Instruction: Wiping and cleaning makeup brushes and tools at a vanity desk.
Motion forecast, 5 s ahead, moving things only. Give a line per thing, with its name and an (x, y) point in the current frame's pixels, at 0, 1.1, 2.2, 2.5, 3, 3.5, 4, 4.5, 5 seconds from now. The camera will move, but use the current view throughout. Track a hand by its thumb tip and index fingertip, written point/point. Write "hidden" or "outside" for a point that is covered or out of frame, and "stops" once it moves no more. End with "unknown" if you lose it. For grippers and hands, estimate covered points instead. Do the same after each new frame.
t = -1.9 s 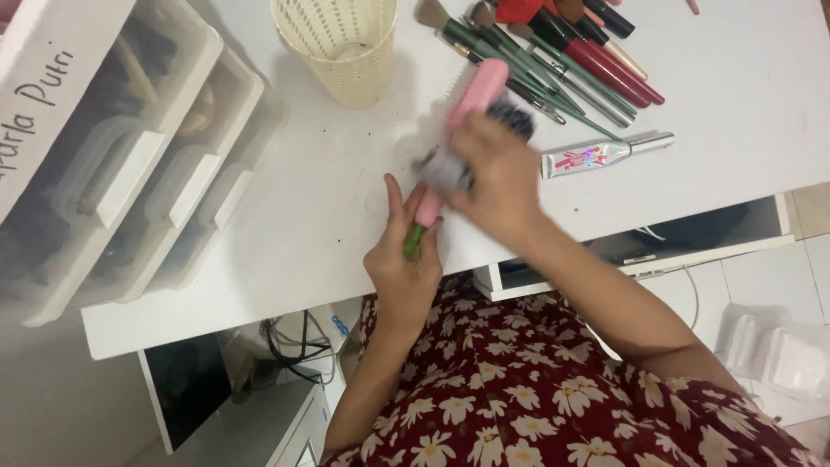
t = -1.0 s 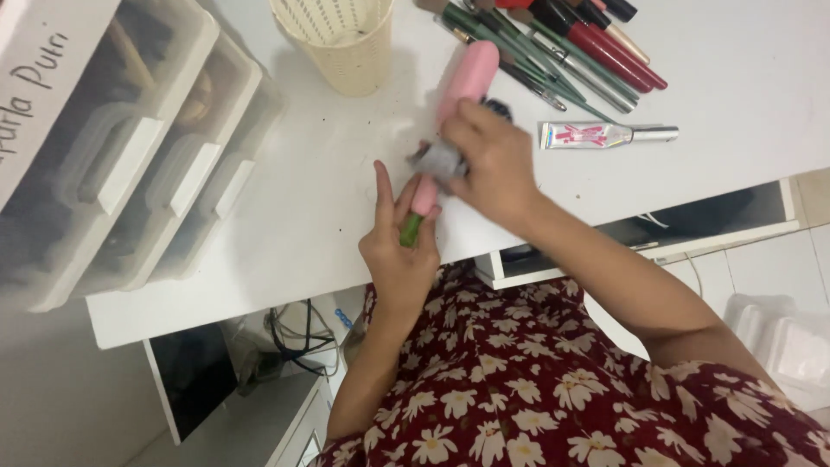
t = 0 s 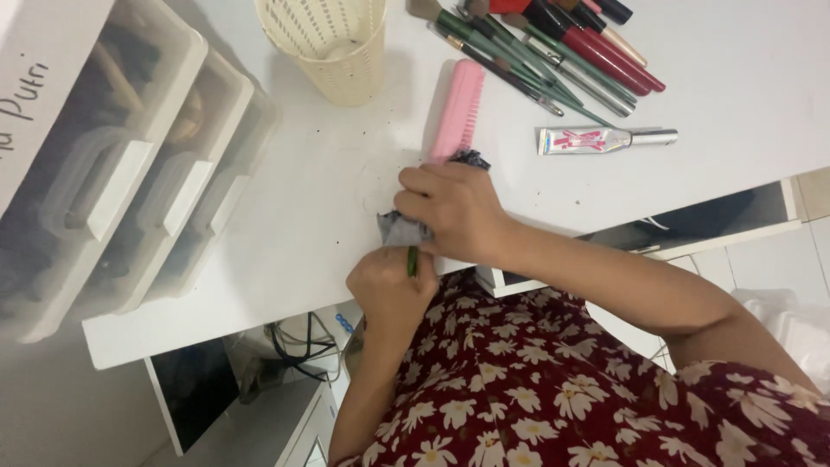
pink hairbrush with green tip: (442, 162) (445, 162) (445, 158) (447, 159) (480, 164) (473, 146) (461, 158) (460, 159) (467, 154)
gray and navy patterned cloth: (425, 208) (441, 109) (447, 151) (440, 139) (491, 103) (638, 6) (476, 103) stops
left hand: (419, 238)/(411, 235) (435, 236)/(416, 213) (433, 233)/(417, 253) (433, 229)/(417, 247) (439, 230)/(416, 210) (431, 217)/(426, 190) (439, 226)/(428, 183) (441, 219)/(430, 180) (443, 218)/(432, 179)
right hand: (424, 214)/(420, 183) (443, 108)/(451, 85) (436, 184)/(439, 156) (442, 160)/(443, 125) (461, 71)/(476, 60) outside (444, 130)/(463, 108) (451, 122)/(471, 106) (460, 100)/(478, 81)

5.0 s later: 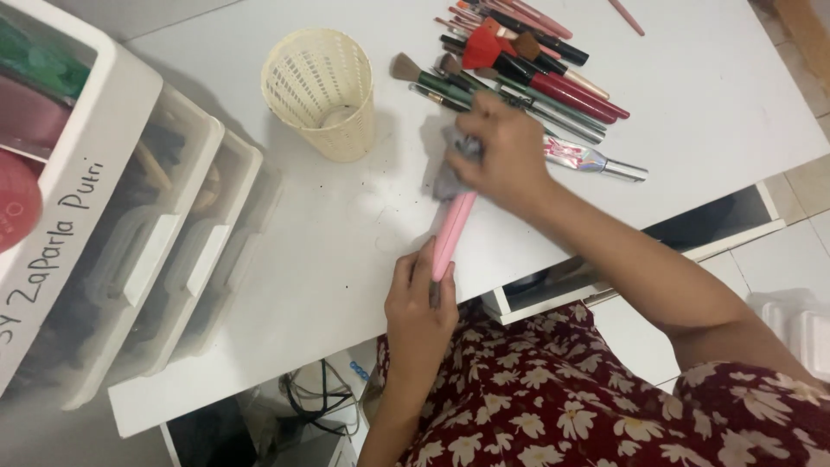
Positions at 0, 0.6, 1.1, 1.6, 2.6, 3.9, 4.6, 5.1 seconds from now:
pink hairbrush with green tip: (462, 208) (454, 223) (460, 201) (461, 204) (434, 218) (450, 164) (449, 146) (452, 148)
gray and navy patterned cloth: (464, 156) (457, 179) (473, 208) (474, 235) (498, 206) (556, 155) (481, 190) (473, 185)
left hand: (446, 267)/(433, 233) (445, 269)/(432, 239) (447, 264)/(431, 240) (439, 260)/(422, 241) (410, 251)/(400, 233) (425, 223)/(422, 194) (438, 238)/(424, 184) (435, 238)/(420, 189)
right hand: (449, 159)/(463, 142) (439, 183)/(452, 170) (464, 224)/(453, 201) (471, 236)/(437, 225) (510, 198)/(466, 166) (538, 136)/(545, 95) (434, 146)/(463, 79) (429, 143)/(461, 88)

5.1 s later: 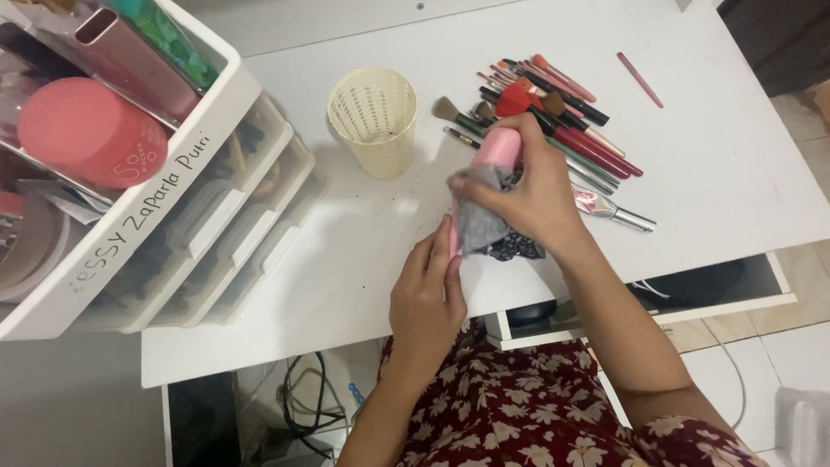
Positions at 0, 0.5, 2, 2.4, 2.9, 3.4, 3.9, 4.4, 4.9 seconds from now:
pink hairbrush with green tip: (479, 185) (466, 203) (473, 235) (451, 238) (470, 235) (425, 233) (423, 219) (414, 221) (401, 224)
gray and navy patterned cloth: (493, 218) (537, 161) (509, 141) (449, 191) (476, 174) (532, 111) (499, 236) (501, 221) (559, 162)
left hand: (455, 259)/(448, 214) (447, 257)/(451, 227) (450, 250)/(495, 245) (442, 245)/(454, 268) (449, 255)/(483, 266) (399, 257)/(446, 262) (398, 247)/(441, 240) (392, 246)/(434, 234) (382, 245)/(424, 235)
right hand: (461, 179)/(491, 140) (572, 99)/(531, 109) (499, 112)/(502, 102) (443, 195)/(447, 127) (462, 129)/(483, 159) (553, 63)/(545, 57) (451, 184)/(450, 176) (480, 149)/(477, 151) (615, 66)/(592, 99)

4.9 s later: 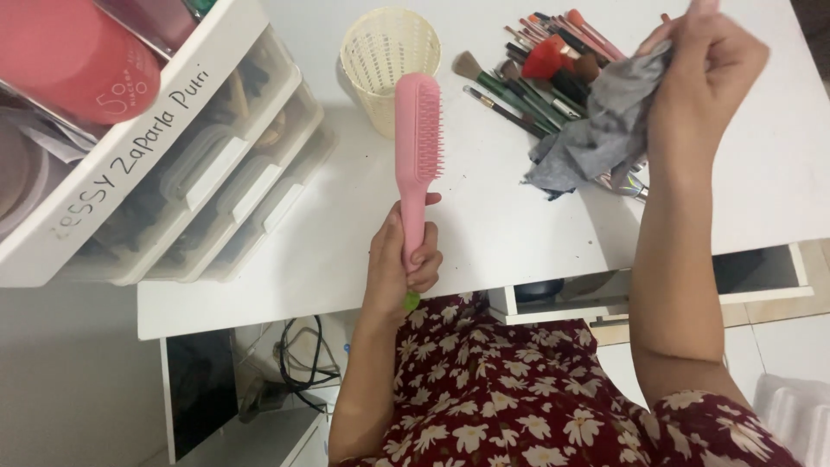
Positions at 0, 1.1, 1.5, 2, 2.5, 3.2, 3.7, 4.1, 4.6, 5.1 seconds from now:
pink hairbrush with green tip: (415, 184) (441, 177) (435, 175) (487, 184) (477, 196) (486, 174) (486, 187) (477, 191) (383, 127) (412, 88)
gray and navy patterned cloth: (599, 125) (507, 210) (520, 162) (510, 164) (503, 158) (498, 143) (504, 156) (503, 129) (514, 144) (488, 198)
left hand: (393, 206)/(438, 198) (415, 210)/(459, 204) (414, 205)/(454, 195) (480, 228)/(471, 192) (485, 229)/(476, 189) (473, 218)/(488, 195) (479, 222)/(500, 212) (460, 221)/(496, 212) (405, 184)/(431, 191) (423, 149)/(392, 99)
right hand: (687, 9)/(648, 50) (472, 185)/(483, 172) (522, 149)/(541, 115) (483, 103)/(490, 92) (470, 104)/(489, 96) (514, 58)/(495, 87) (475, 84)/(492, 104) (518, 26)/(493, 67) (503, 36)/(483, 29) (438, 143)/(429, 79)

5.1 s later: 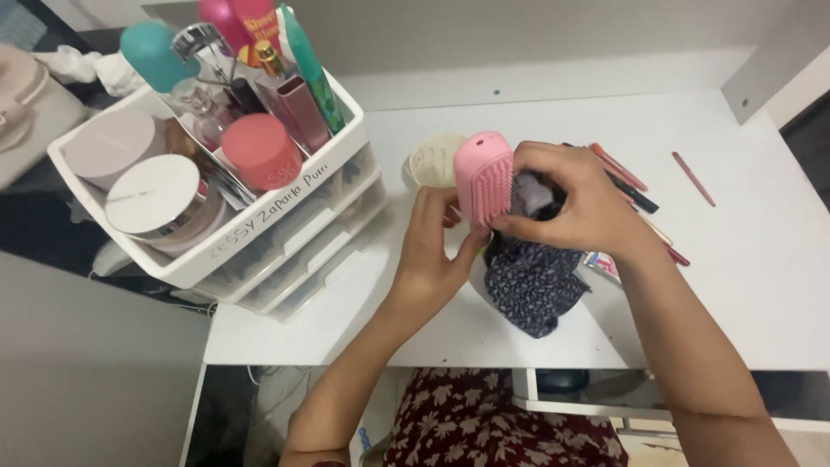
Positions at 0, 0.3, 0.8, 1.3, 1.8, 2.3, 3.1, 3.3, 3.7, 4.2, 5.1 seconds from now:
pink hairbrush with green tip: (484, 188) (458, 137) (445, 76) (428, 101) (422, 114) (422, 102) (457, 84) (477, 88) (453, 107) (431, 125) (457, 137)
gray and navy patterned cloth: (534, 266) (535, 232) (513, 209) (499, 213) (488, 215) (484, 219) (502, 207) (531, 191) (546, 165) (476, 189) (545, 214)
left hand: (486, 229)/(468, 194) (468, 171)/(452, 130) (451, 119)/(423, 28) (434, 95)/(428, 72) (423, 104)/(414, 77) (416, 95)/(393, 53) (434, 94)/(394, 39) (436, 123)/(397, 84) (463, 168)/(390, 102) (459, 168)/(397, 103) (493, 231)/(505, 191)
right hand: (499, 225)/(497, 183) (493, 172)/(489, 131) (473, 112)/(472, 68) (445, 122)/(446, 91) (437, 135)/(439, 108) (431, 144)/(434, 115) (488, 109)/(487, 87) (514, 91)/(527, 46) (469, 95)/(465, 73) (432, 107)/(413, 82) (496, 255)/(496, 220)

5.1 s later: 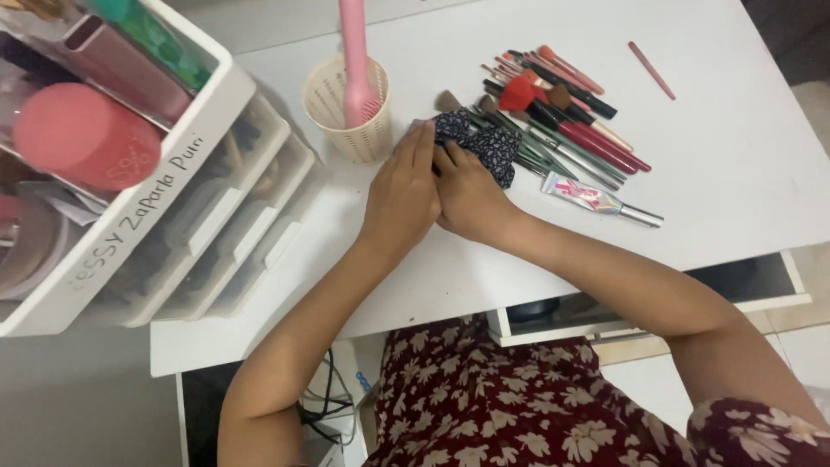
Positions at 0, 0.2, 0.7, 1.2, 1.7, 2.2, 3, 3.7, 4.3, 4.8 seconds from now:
gray and navy patterned cloth: (480, 145) (493, 175) (520, 217) (522, 210) (528, 210) (556, 206) (525, 235) (556, 202) (552, 195) (513, 239)
red-bristled makeup brush with dark red handle: (572, 131) (572, 131) (572, 131) (572, 131) (572, 131) (590, 129) (501, 242) (504, 250) (499, 236) (501, 248)
left hand: (422, 177)/(427, 126) (446, 159)/(455, 117) (442, 123)/(462, 104) (436, 119)/(461, 97) (520, 115)/(548, 89) (528, 99)/(549, 80) (482, 284)/(467, 270) (489, 288)/(471, 288) (481, 280)/(466, 255) (470, 279)/(462, 277)
right hand: (433, 201)/(426, 161) (442, 226)/(434, 203) (493, 270)/(524, 259) (496, 254)/(514, 243) (503, 247)/(513, 236) (531, 220)/(538, 213) (473, 253)/(478, 244) (502, 227)/(489, 191) (503, 215)/(491, 172) (482, 256)/(487, 241)

